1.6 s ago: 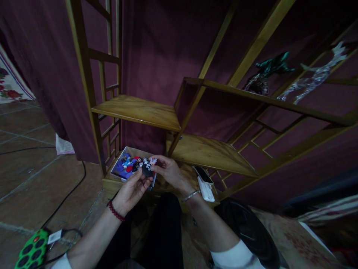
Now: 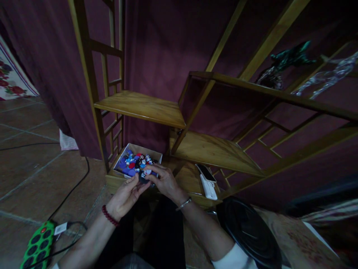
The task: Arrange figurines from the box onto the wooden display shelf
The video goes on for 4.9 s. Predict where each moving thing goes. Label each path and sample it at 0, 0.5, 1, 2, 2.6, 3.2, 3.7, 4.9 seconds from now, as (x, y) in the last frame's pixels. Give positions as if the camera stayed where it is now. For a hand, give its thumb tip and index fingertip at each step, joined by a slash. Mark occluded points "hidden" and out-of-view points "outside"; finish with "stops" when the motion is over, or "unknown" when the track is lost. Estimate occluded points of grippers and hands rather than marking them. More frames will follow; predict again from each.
small white cat figurine with black base: (145, 174) (146, 178) (148, 169) (149, 167) (147, 160) (146, 159) (145, 160) (154, 162)
left hand: (140, 176)/(142, 174) (140, 178)/(144, 179) (141, 168)/(147, 168) (142, 168)/(147, 165) (141, 166)/(142, 166) (141, 165)/(141, 164) (141, 165)/(140, 163) (148, 169)/(149, 164)
right hand: (145, 176)/(142, 170) (147, 180)/(142, 177) (149, 171)/(144, 164) (150, 169)/(148, 160) (149, 161)/(148, 155) (147, 161)/(146, 154) (145, 162)/(144, 156) (155, 164)/(152, 156)

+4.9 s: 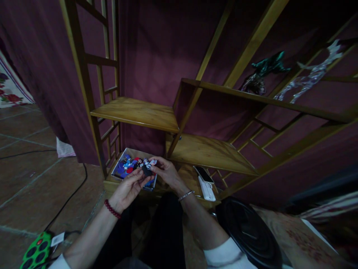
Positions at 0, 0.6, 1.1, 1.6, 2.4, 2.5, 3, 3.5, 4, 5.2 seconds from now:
left hand: (144, 173)/(145, 168) (146, 170)/(146, 169) (146, 174)/(146, 168) (145, 175)/(145, 165) (144, 176)/(141, 164) stops

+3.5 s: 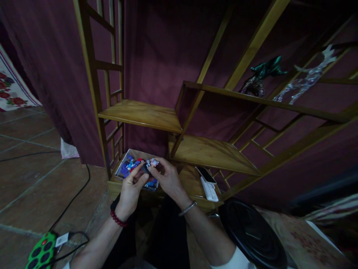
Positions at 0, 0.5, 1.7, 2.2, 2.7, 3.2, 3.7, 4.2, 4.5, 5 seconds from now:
small white cat figurine with black base: (151, 165) (151, 165) (150, 166) (150, 168) (150, 170) (149, 172) (148, 178) stops
left hand: (148, 174)/(145, 162) (148, 173)/(146, 162) (145, 172)/(145, 163) (148, 174)/(148, 165) (148, 176)/(150, 170) (147, 176)/(150, 171) (148, 181)/(151, 177) stops
right hand: (151, 167)/(150, 161) (153, 166)/(150, 158) (150, 167)/(148, 162) (150, 169)/(147, 164) (151, 171)/(149, 166) (149, 173)/(146, 168) (150, 178)/(146, 177) (151, 181)/(145, 182) stops

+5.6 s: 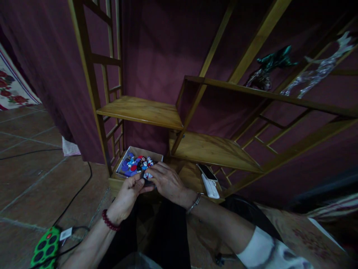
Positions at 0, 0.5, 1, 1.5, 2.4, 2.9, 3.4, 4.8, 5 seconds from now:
small white cat figurine with black base: (148, 177) (147, 171) (149, 167) (151, 166) (153, 168) (153, 170) (154, 178) (174, 172) (180, 173)
left hand: (150, 180)/(152, 176) (148, 173)/(150, 168) (146, 171)/(148, 165) (148, 170)/(149, 164) (152, 174)/(153, 168) (151, 173)/(153, 170) (154, 180)/(154, 181) (173, 174)/(174, 171) (178, 174)/(180, 170)
right hand: (149, 178)/(145, 176) (148, 172)/(143, 167) (149, 169)/(146, 162) (151, 167)/(148, 160) (152, 171)/(149, 166) (152, 171)/(149, 169) (153, 179)/(149, 177) (175, 174)/(172, 167) (180, 173)/(177, 169)

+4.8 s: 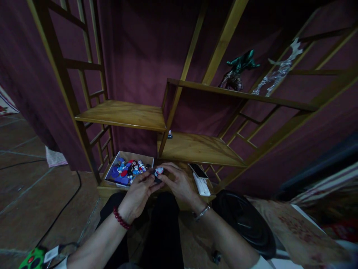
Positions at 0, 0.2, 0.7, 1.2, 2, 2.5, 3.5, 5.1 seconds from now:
small white cat figurine with black base: (158, 173) (164, 173) (168, 169) (182, 162) (192, 146) (190, 141) (188, 137) (186, 138)
left hand: (157, 175)/(158, 172) (162, 175)/(164, 170) (168, 171)/(170, 168) (182, 165)/(184, 160) (193, 151)/(192, 147) unknown
right hand: (159, 176)/(156, 169) (164, 174)/(161, 170) (169, 171)/(166, 163) (182, 163)/(178, 159) (190, 153)/(188, 146) (187, 146)/(187, 141) (186, 141)/(188, 133) (184, 141)/(186, 132)

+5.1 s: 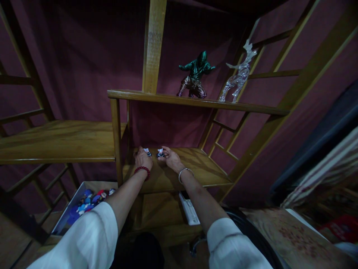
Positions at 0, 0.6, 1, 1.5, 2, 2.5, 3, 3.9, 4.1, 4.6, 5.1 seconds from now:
left hand: (150, 156)/(143, 148) (149, 156)/(141, 147) (150, 157)/(140, 147) (150, 157)/(142, 147) (148, 161)/(138, 150) (147, 176)/(151, 169) (120, 211)/(129, 205) (88, 234)/(91, 240) (92, 234)/(91, 240) (93, 233)/(95, 233) (91, 234)/(93, 237)
right hand: (159, 159)/(160, 147) (159, 159)/(161, 147) (158, 159)/(160, 147) (159, 159)/(160, 148) (158, 160)/(162, 148) (164, 166)/(168, 158) (128, 213)/(127, 203) (108, 225)/(104, 223) (104, 226)/(101, 225) (106, 220)/(105, 213) (109, 226)/(103, 225)

